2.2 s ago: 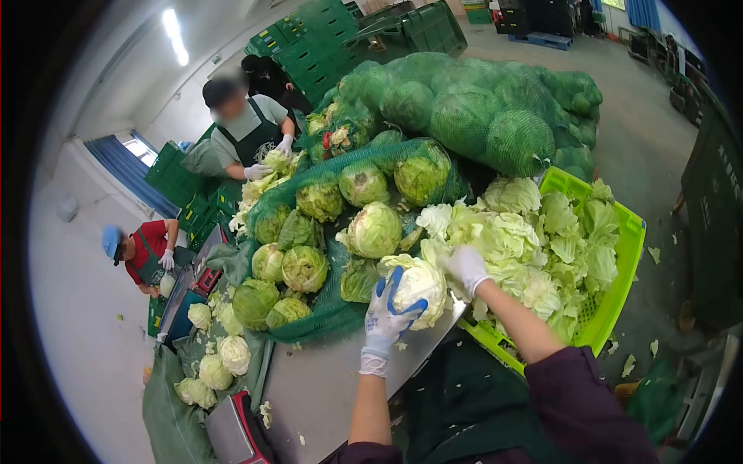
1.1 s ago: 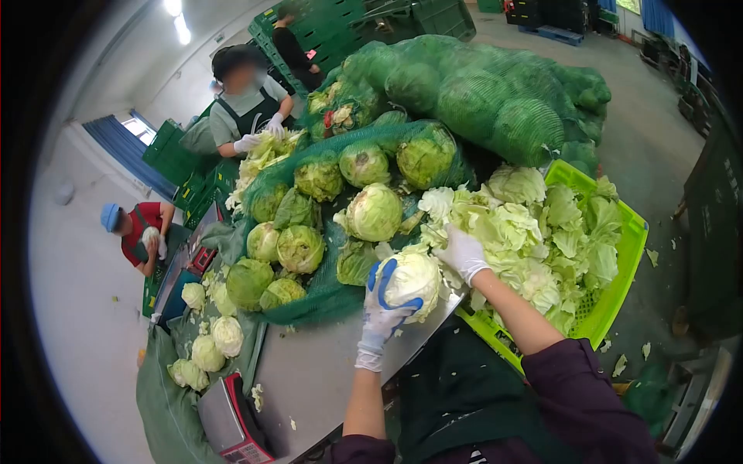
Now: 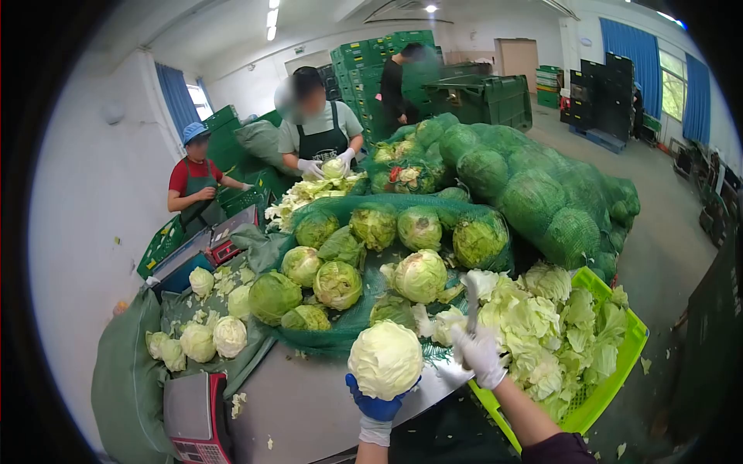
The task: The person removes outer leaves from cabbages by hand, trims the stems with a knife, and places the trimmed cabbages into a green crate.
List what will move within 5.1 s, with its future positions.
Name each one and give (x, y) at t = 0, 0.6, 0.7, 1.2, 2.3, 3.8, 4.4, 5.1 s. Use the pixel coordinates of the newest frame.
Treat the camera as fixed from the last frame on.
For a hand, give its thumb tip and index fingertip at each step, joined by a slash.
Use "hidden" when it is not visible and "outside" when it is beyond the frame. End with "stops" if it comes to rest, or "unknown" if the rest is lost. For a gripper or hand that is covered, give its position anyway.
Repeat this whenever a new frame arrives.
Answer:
pale peeled cabbage: (385, 360) (279, 327) (252, 319) hidden (202, 308) stops
trimming knife: (471, 311) (476, 288) (485, 287) (499, 291) (623, 321) (563, 317) (523, 316) (488, 276)
pale green leafy cabbage: (420, 276) (420, 276) (420, 276) (420, 276) (420, 276) (420, 276) (420, 276) (450, 297)
open green mesh sack: (374, 273) (374, 273) (374, 273) (374, 273) (374, 273) (385, 288) (394, 289) (394, 289)
left hand: (347, 374)/(376, 349) (236, 354)/(258, 326) (215, 342)/(235, 316) (231, 297)/(229, 284) (579, 352)/(577, 319) (368, 372)/(361, 371) (404, 336)/(400, 315) (451, 307)/(435, 273)
right hand: (448, 331)/(446, 330) (480, 308)/(484, 298) (485, 304)/(490, 293) (492, 313)/(502, 292) (614, 330)/(609, 331) (550, 334)/(541, 335) (510, 335)/(508, 337) (470, 289)/(468, 296)

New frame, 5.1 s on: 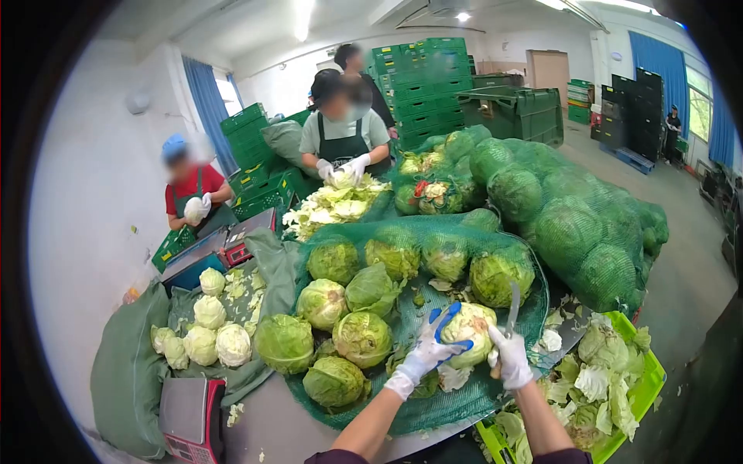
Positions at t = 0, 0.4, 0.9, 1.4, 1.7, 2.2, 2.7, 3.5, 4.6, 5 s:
trimming knife: (512, 316) (521, 367) (522, 365) hidden hidden hidden (515, 356) (494, 370) (501, 361) (504, 357)
pale green leafy cabbage: (468, 334) (481, 382) (482, 374) (496, 374) (496, 372) (495, 369) (465, 383) (473, 371) (477, 389) (469, 373)
left hand: (467, 348)/(455, 309) (489, 384)/(486, 349) (496, 384)/(481, 343) (516, 375)/(502, 337) (516, 370)/(503, 339) (518, 374)/(508, 346) (463, 398)/(447, 357) (484, 364)/(471, 340) (473, 394)/(465, 366) (459, 382)/(444, 364)
right hand: (490, 330)/(487, 335) (498, 386)/(511, 373) (510, 382)/(527, 365) (514, 393)/(521, 389) (522, 393)/(524, 390) (521, 384)/(520, 384) (499, 373)/(497, 377) (496, 385)/(513, 371) (508, 348)/(515, 348) (484, 392)/(509, 363)

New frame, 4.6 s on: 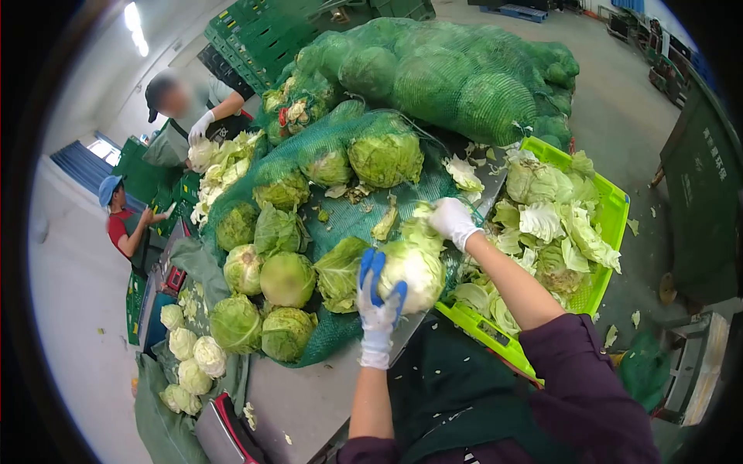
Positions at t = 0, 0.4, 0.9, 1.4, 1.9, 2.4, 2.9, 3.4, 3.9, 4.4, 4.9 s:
trimming knife: (414, 237) (415, 232) hidden hidden hidden (428, 214) (422, 215) (414, 215) (421, 214) (427, 214) (432, 213)
pale green leafy cabbage: (409, 276) (392, 264) (411, 258) (412, 261) (412, 263) (412, 274) (404, 267) (397, 262) (414, 273) (412, 277) (423, 275)
left hand: (398, 284)/(375, 259) (373, 279)/(356, 267) (409, 249)/(386, 230) (405, 254)/(382, 240) (409, 257)/(381, 244) (404, 282)/(380, 261) (406, 267)/(382, 251) (385, 293)/(367, 276) (408, 265)/(387, 244) (405, 276)/(374, 249) (425, 278)/(389, 241)
right hand: (422, 221)/(432, 217) (409, 277)/(427, 235) (439, 256)/(449, 242) (451, 228)/(463, 216) (444, 228)/(452, 226) (427, 234)/(437, 226) (423, 249)/(436, 225) (410, 252)/(414, 229) (445, 262)/(450, 244) (456, 229)/(463, 210) (434, 223)/(446, 233)

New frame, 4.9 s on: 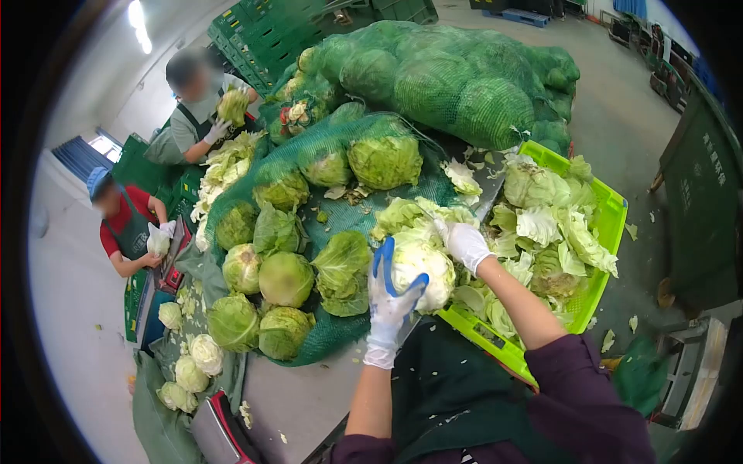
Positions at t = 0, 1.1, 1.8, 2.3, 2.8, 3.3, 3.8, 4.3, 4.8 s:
trimming knife: (430, 216) (398, 215) (427, 223) (475, 217) (427, 259) (418, 246) (442, 227) (439, 230) (434, 233)
pale green leafy cabbage: (419, 276) (416, 277) (410, 273) (403, 271) (416, 267) (412, 262) (397, 273) (407, 263) (416, 260)
left hand: (421, 279)/(387, 242) (419, 285)/(383, 249) (404, 274)/(371, 244) (395, 266)/(375, 250) (430, 280)/(398, 253) (422, 264)/(390, 248) (385, 277)/(364, 258) (416, 263)/(383, 227) (441, 281)/(408, 230)
right hand: (431, 226)/(444, 236) (403, 242)/(416, 235) (422, 257)/(431, 254) (464, 232)/(476, 217) (436, 274)/(458, 249) (432, 261)/(447, 243) (424, 243)/(431, 255) (455, 204)/(466, 204) (438, 273)/(439, 248)

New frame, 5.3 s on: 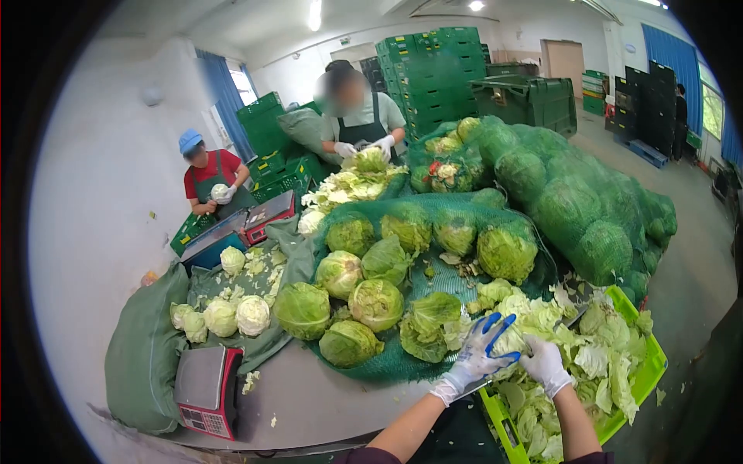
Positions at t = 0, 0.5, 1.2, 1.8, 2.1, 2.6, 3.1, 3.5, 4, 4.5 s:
trimming knife: hidden hidden hidden (519, 326) (554, 313) hidden hidden hidden hidden (496, 351)
pale green leafy cabbage: (499, 339) (489, 349) (508, 351) (507, 353) (505, 356) (496, 356) (507, 352) (496, 357) stops
left hand: (515, 358)/(510, 318) (492, 362)/(480, 320) (510, 375)/(501, 326) (513, 375)/(505, 324) (514, 375)/(496, 327) (499, 371)/(482, 325) (505, 365)/(493, 325) (498, 369)/(488, 327) (497, 377)/(484, 334) (493, 377)/(479, 333)
right hand: (522, 355)/(522, 339) (564, 332)/(586, 310) (516, 358)/(537, 331) (516, 347)/(523, 333) (538, 335)/(544, 328) (545, 352)/(552, 343) (529, 359)/(529, 358) (537, 369)/(536, 365) (538, 362)/(540, 360) (516, 371)/(517, 366)

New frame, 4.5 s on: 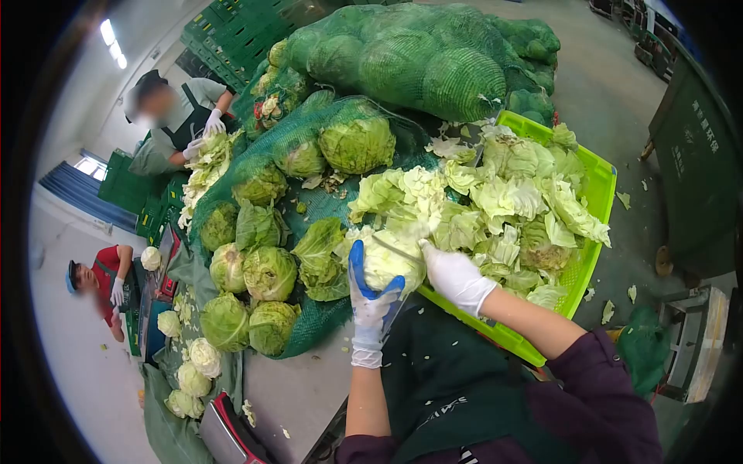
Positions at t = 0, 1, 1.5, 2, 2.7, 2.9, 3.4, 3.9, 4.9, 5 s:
trimming knife: (397, 249) (404, 227) (407, 215) (432, 191) (410, 216) (408, 216) (410, 202) (449, 203) (412, 173) hidden
pale green leafy cabbage: (390, 262) (384, 265) (381, 268) (389, 247) (394, 260) (385, 259) (383, 254) (377, 253) (386, 245) (383, 248)
left hand: (404, 283)/(362, 245) (382, 274)/(349, 237) (381, 285)/(341, 246) (409, 270)/(363, 225) (401, 276)/(368, 240) (371, 270)/(356, 240) (362, 262)/(359, 230) (392, 279)/(378, 234) (413, 270)/(374, 220) (407, 270)/(365, 223)
right hand: (433, 258)/(432, 252) (418, 242)/(427, 232) (410, 244)/(421, 227) (425, 220)/(429, 205) (400, 253)/(416, 235) (405, 254)/(413, 244) (401, 240)/(413, 228) (440, 224)/(444, 202) (429, 193)/(433, 188) (421, 207)/(428, 194)

